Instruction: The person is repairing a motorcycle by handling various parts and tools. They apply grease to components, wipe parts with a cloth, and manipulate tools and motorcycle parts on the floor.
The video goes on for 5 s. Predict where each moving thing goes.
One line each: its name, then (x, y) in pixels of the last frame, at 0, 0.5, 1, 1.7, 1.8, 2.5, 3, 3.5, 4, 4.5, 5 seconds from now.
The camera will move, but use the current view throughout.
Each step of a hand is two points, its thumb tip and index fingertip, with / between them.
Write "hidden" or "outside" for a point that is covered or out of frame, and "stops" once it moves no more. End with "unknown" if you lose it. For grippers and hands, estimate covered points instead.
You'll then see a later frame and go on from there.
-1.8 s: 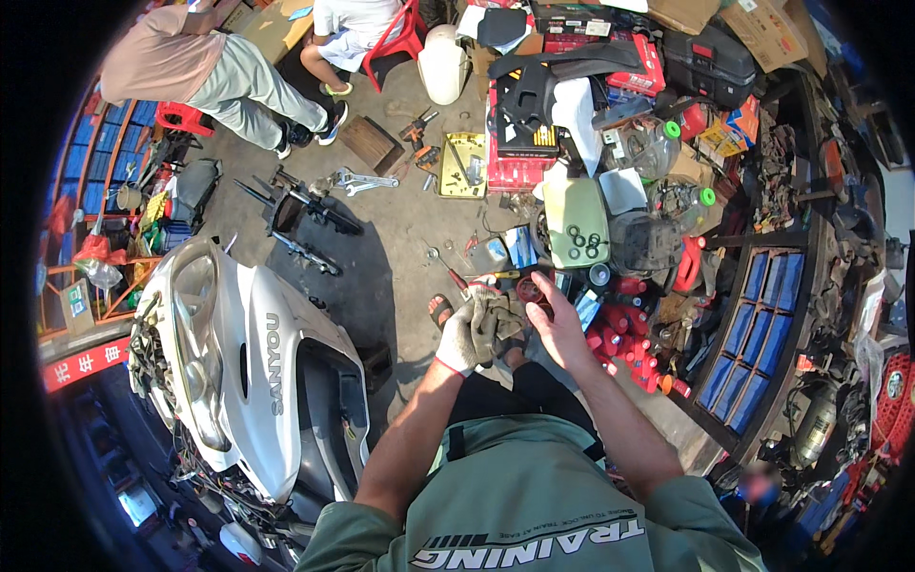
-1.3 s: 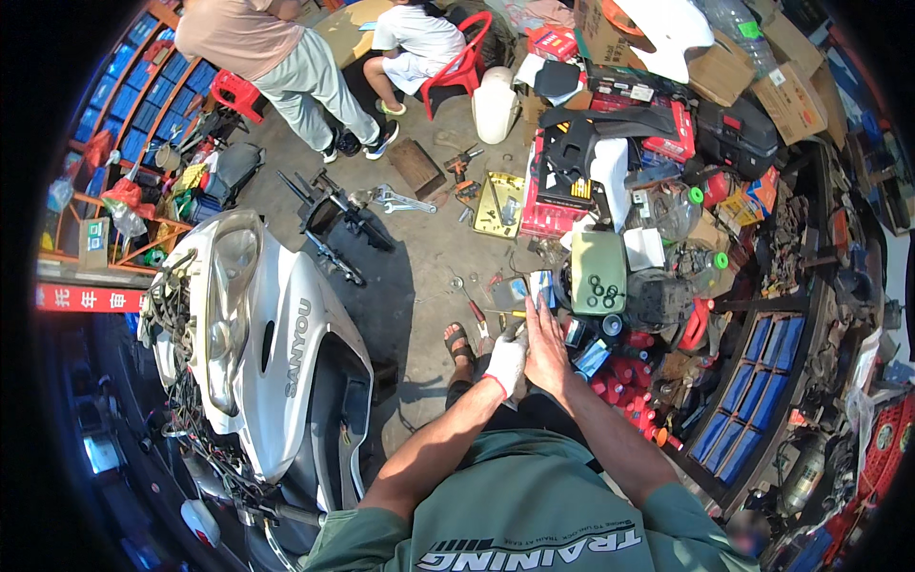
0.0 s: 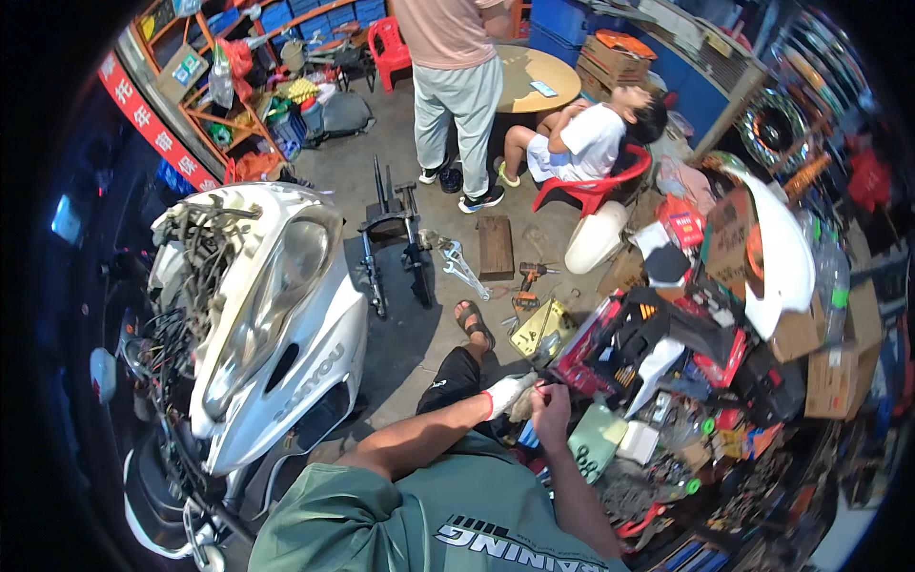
dirty gray work glove with dark fingers and red cuff: (523, 400) (474, 267) (409, 202) (416, 264) (416, 268) (386, 283) (404, 319) (403, 301) (407, 292) stops
round black tub lid: hidden hidden hidden hidden hidden hidden (470, 173) (460, 166) (445, 179) stops
left hand: (533, 375)/(537, 384) (474, 238)/(484, 245) (409, 194)/(415, 192) (411, 256)/(414, 256) (412, 265)/(416, 266) (388, 274)/(389, 273) (397, 317)/(398, 318) (397, 300)/(398, 299) (402, 290)/(402, 289) stops
right hand: (534, 393)/(538, 392) (478, 254)/(475, 248) (417, 197)/(413, 193) (415, 198)/(411, 201) (429, 186)/(425, 187) (485, 144)/(492, 141) (473, 164)/(477, 159) (462, 166)/(466, 156) (448, 184)/(446, 175) (445, 173)/(448, 166) (443, 175)/(447, 167)

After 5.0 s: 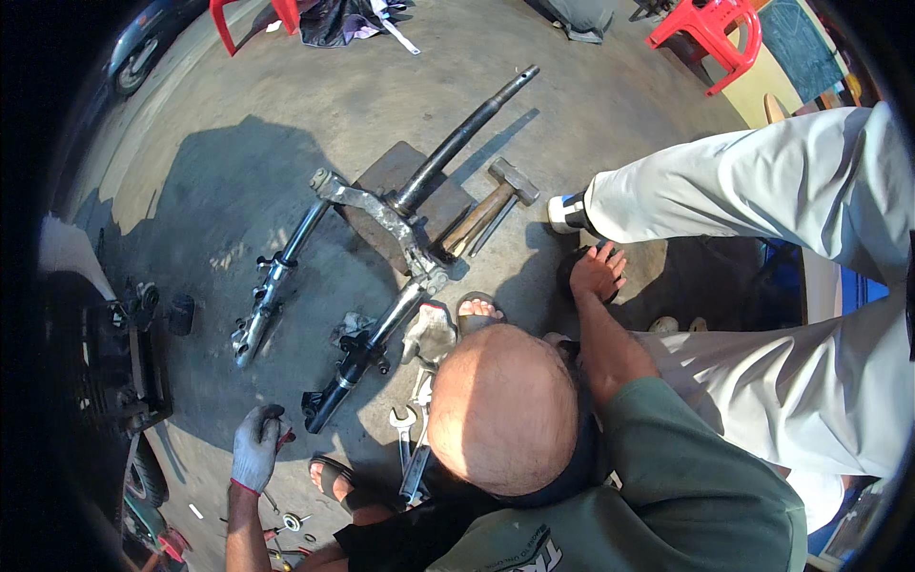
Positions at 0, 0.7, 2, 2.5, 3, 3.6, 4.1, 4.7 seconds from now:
dirty gray work glove with dark fingers and red cuff: (280, 430) (279, 437) (230, 498) (273, 432) (266, 436) (262, 426) (244, 443) (270, 451)
round black tub lid: (583, 273) (578, 272) hidden (533, 317) stops
left hand: (270, 423)/(277, 412) (270, 435)/(274, 422) (199, 492)/(202, 464) (262, 447)/(256, 424) (251, 451)/(251, 439) (243, 437)/(246, 426) (230, 451)/(230, 431) (269, 461)/(250, 437)
right hand: (593, 249)/(612, 243) (579, 248)/(600, 239) (210, 474)/(215, 459) (262, 408)/(271, 408) (278, 415)/(278, 418) (281, 407)/(273, 402) (272, 422)/(247, 402) (290, 470)/(246, 408)

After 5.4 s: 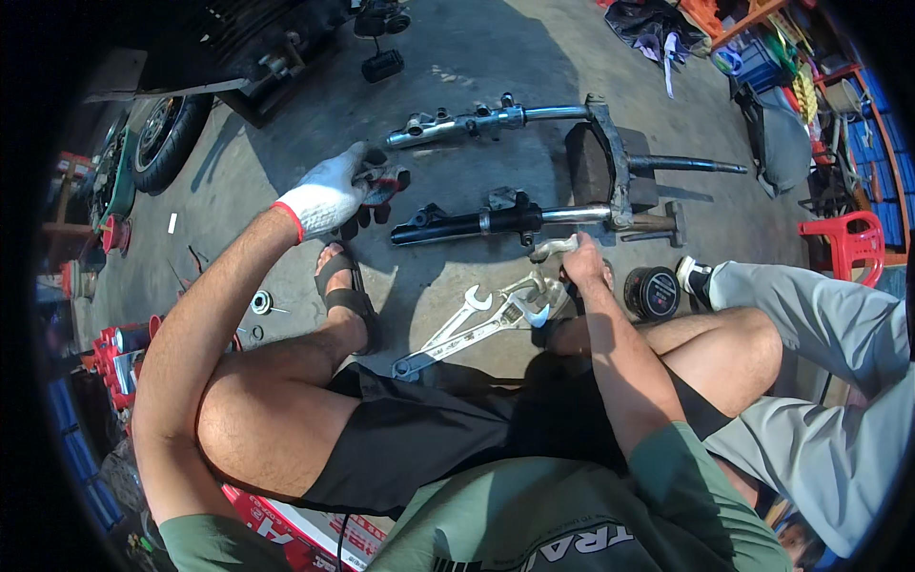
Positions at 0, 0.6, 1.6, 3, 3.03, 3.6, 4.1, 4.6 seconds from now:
dirty gray work glove with dark fingers and red cuff: (375, 193) (286, 231) (269, 263) (326, 248) (326, 248) (388, 247) (437, 246) (436, 260)
stained white work glove: (555, 250) (514, 270) hidden hidden hidden hidden hidden hidden
left hand: (358, 190)/(372, 174) (279, 198)/(291, 193) (260, 269)/(266, 249) (317, 241)/(318, 224) (314, 242)/(314, 224) (267, 332)/(258, 331) (267, 310)/(256, 299) (239, 323)/(253, 306)
right hand: (556, 250)/(565, 235) (522, 262)/(516, 259) (366, 224)/(369, 227) (321, 239)/(320, 244) (322, 235)/(320, 239) (445, 237)/(437, 232) (442, 250)/(435, 249) (442, 260)/(435, 260)

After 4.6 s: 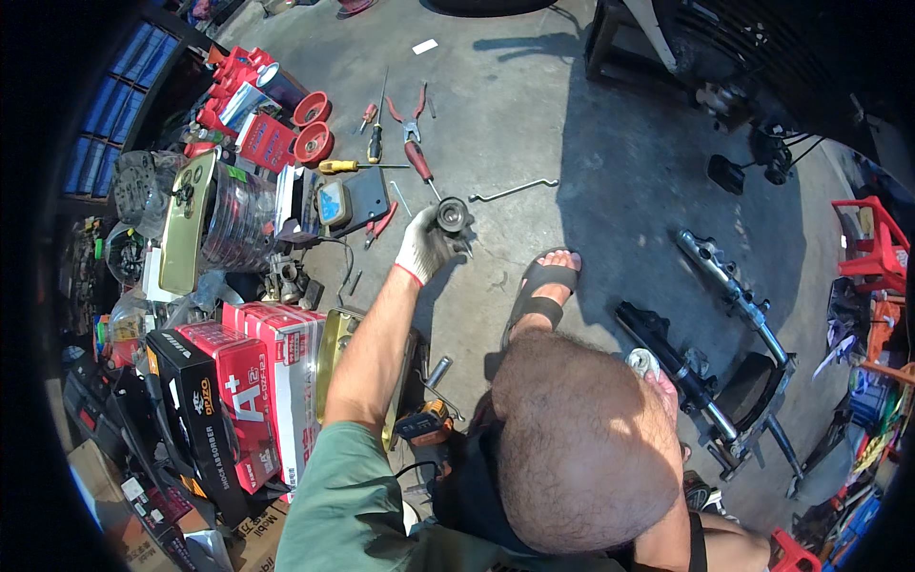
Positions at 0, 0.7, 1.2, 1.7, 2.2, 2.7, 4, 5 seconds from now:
dirty gray work glove with dark fingers and red cuff: (642, 365) (641, 365) (643, 261) (624, 219) (640, 223) (642, 257) (672, 252) (680, 299)
round metal speedometer drive gear: (452, 216) (471, 226) (546, 231) (595, 250) (609, 247) (631, 235) (644, 249) (650, 241)
left hand: (436, 206)/(462, 208) (451, 217)/(483, 214) (521, 207)/(556, 215) (586, 212)/(607, 233) (615, 209)/(624, 232) (642, 231)/(645, 215) (664, 224)/(661, 239) (644, 202)/(666, 218)
right hand: (647, 371)/(640, 362) (645, 374)/(639, 363) (643, 296)/(641, 274) (634, 272)/(618, 239) (650, 269)/(636, 248) (635, 288)/(627, 266) (673, 302)/(663, 274) (696, 297)/(682, 281)

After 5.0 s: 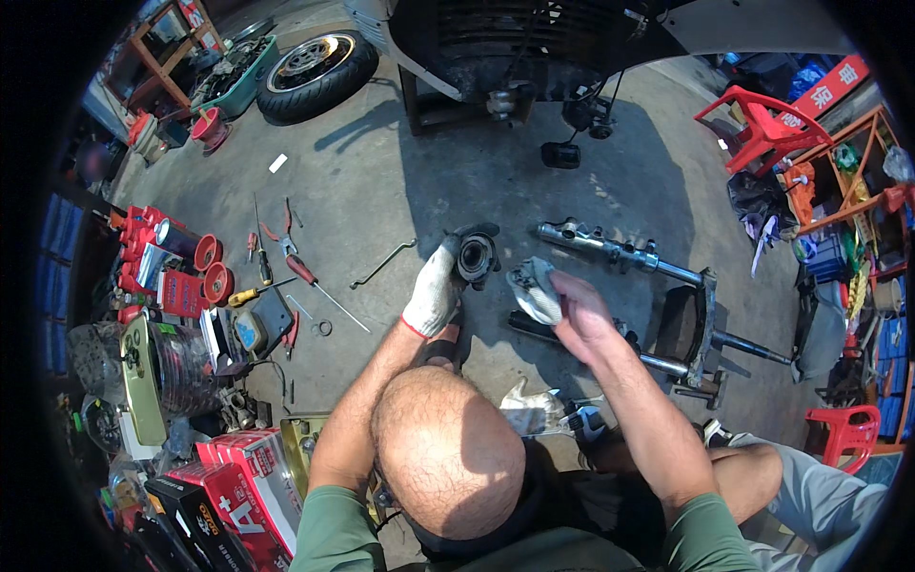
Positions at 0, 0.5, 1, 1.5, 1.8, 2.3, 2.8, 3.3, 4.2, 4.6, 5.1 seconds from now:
dirty gray work glove with dark fingers and red cuff: (533, 287) (527, 258) (509, 268) (535, 280) (527, 266) (511, 270) (528, 287) (511, 264) (468, 273) (476, 278) (510, 285)
round metal speedometer drive gear: (475, 256) (478, 267) (483, 273) (482, 258) (487, 265) (497, 260) (459, 252) (444, 284) (454, 300) (458, 297) (442, 291)
left hand: (450, 229)/(488, 229) (454, 235)/(490, 246) (483, 248)/(503, 259) (473, 240)/(497, 237) (480, 241)/(501, 246) (500, 243)/(509, 231) (452, 258)/(457, 231) (422, 254)/(457, 274) (440, 262)/(469, 284) (440, 271)/(460, 283) (416, 256)/(457, 280)
right hand: (545, 279)/(528, 272) (545, 298)/(522, 282) (524, 303)/(512, 296) (539, 291)/(529, 288) (542, 300)/(529, 290) (519, 291)/(509, 283) (544, 276)/(532, 265) (510, 295)/(507, 278) (486, 309)/(467, 288) (481, 306)/(474, 292) (511, 290)/(515, 282)

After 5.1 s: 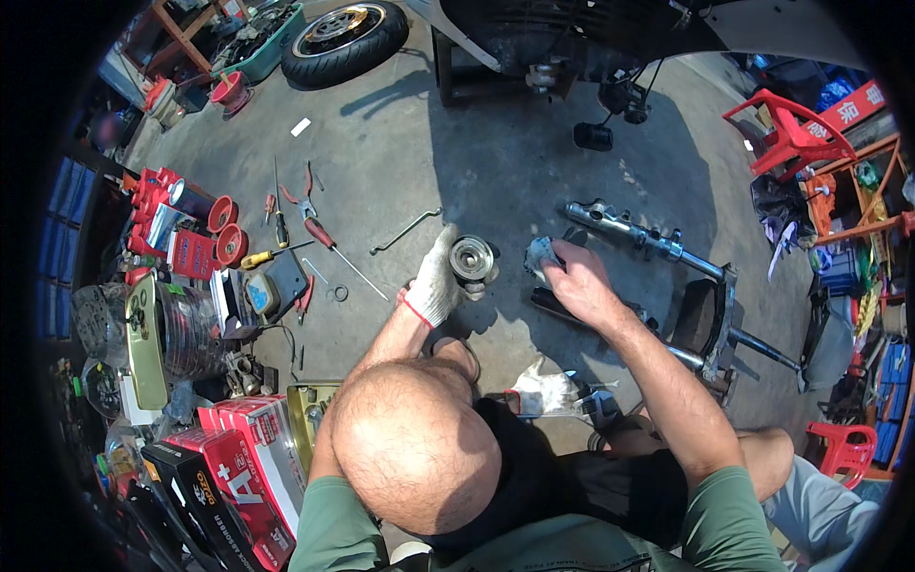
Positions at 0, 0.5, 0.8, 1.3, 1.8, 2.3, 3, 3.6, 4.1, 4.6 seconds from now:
dirty gray work glove with dark fingers and red cuff: (542, 257) (534, 259) (534, 251) (517, 251) (526, 277) (520, 252) (524, 262) (547, 259) (523, 258) (554, 253)
round metal speedometer drive gear: (470, 259) (484, 267) (491, 269) (490, 276) (488, 267) (491, 281) (500, 287) (490, 268) (496, 274) (487, 262)
left hand: (447, 222)/(487, 249) (468, 230)/(496, 260) (475, 233)/(503, 266) (485, 238)/(500, 274) (482, 238)/(502, 260) (484, 242)/(499, 278) (509, 257)/(513, 283) (484, 238)/(507, 257) (498, 247)/(499, 276) (475, 230)/(502, 251)
right hand: (544, 262)/(547, 256) (534, 269)/(535, 245) (536, 268)/(529, 245) (532, 288)/(502, 261) (538, 274)/(521, 264) (534, 290)/(507, 273) (538, 298)/(512, 285) (555, 284)/(535, 261) (534, 296)/(515, 279) (559, 272)/(544, 251)

